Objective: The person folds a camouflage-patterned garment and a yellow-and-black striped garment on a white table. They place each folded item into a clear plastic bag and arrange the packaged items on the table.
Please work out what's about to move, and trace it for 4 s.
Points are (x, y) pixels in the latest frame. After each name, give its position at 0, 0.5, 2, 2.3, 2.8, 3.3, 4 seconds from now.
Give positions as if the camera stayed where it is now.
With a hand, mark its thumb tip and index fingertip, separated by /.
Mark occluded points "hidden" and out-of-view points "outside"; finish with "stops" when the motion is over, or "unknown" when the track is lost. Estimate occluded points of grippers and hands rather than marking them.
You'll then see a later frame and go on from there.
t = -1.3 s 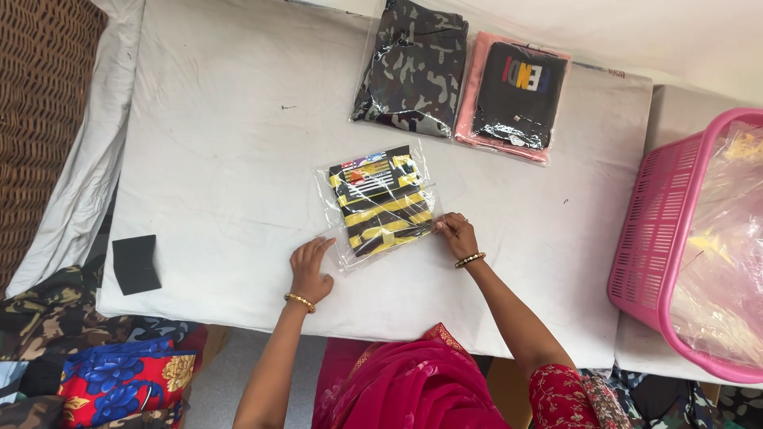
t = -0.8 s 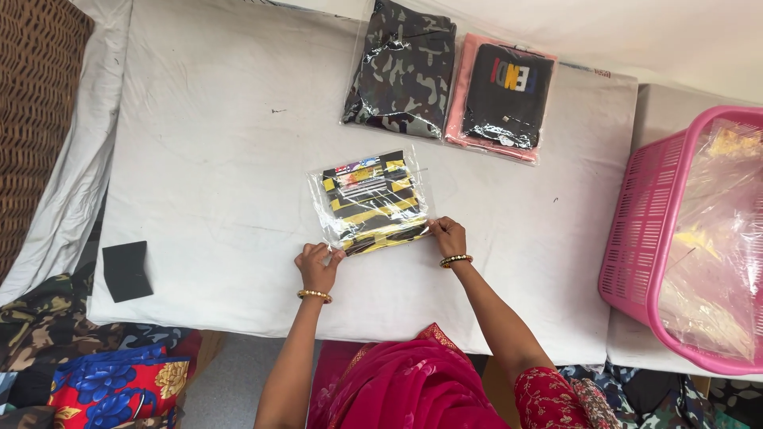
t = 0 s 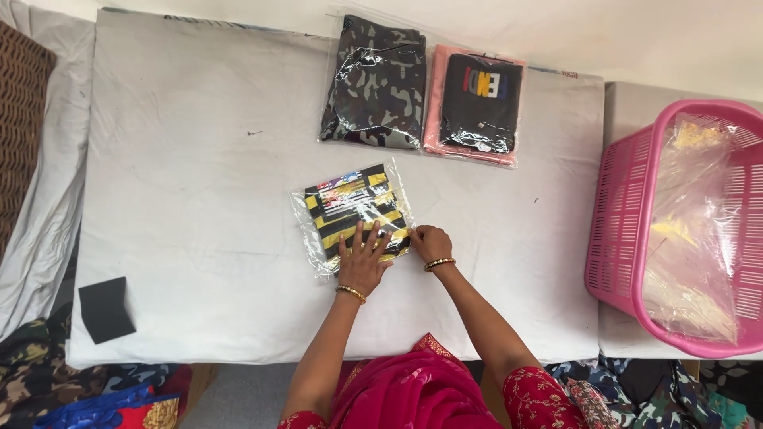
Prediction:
bagged yellow-and-black striped garment: (354, 216) (360, 210) (388, 199) hidden hidden hidden (310, 63)
bagged black garment with colorful letters: (480, 104) (489, 96) (350, 220) (351, 223) (333, 211) (271, 59) (261, 54)
left hand: (392, 261)/(391, 233) (392, 249)/(389, 219) (326, 240)/(303, 212) (326, 250)/(288, 234) (305, 234)/(289, 216) (230, 69)/(205, 39) (265, 92)/(241, 62)
right hand: (411, 229)/(417, 240) (459, 143)/(463, 115) (387, 234)/(404, 207) (390, 234)/(403, 213) (368, 226)/(371, 207) (303, 92)/(311, 82) (344, 136)/(344, 120)

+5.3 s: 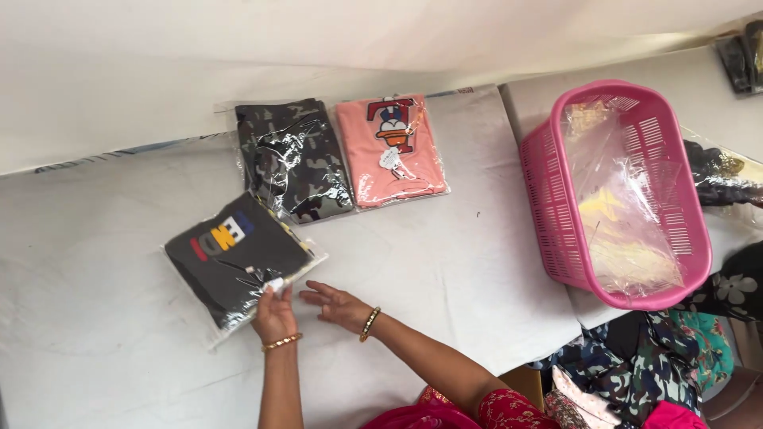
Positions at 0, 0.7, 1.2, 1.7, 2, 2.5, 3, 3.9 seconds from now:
bagged yellow-and-black striped garment: (298, 242) (505, 166) hidden hidden hidden hidden hidden hidden
bagged black garment with colorful letters: (238, 260) (472, 177) (488, 131) (461, 141) (461, 141) (461, 141) (461, 141) (466, 134)
bagged camouflage garment: (292, 161) (292, 161) (292, 161) (292, 161) (292, 161) (270, 174) (249, 179) (248, 177)
bagged pink cartoon garment: (391, 150) (391, 150) (391, 150) (391, 150) (391, 150) (368, 155) (348, 155) (347, 152)
left hand: (269, 289)/(257, 278) (423, 203)/(418, 186) (429, 213)/(418, 205) (306, 238)/(293, 243) (249, 227)/(242, 245) (255, 220)/(239, 236) (230, 226)/(218, 245) (295, 260)/(285, 262)
right hand: (318, 310)/(307, 285) (491, 203)/(495, 183) (496, 157)/(496, 157) (447, 211)/(451, 204) (411, 201)/(416, 199) (390, 198)/(391, 201) (369, 196)/(372, 199) (461, 166)/(464, 172)

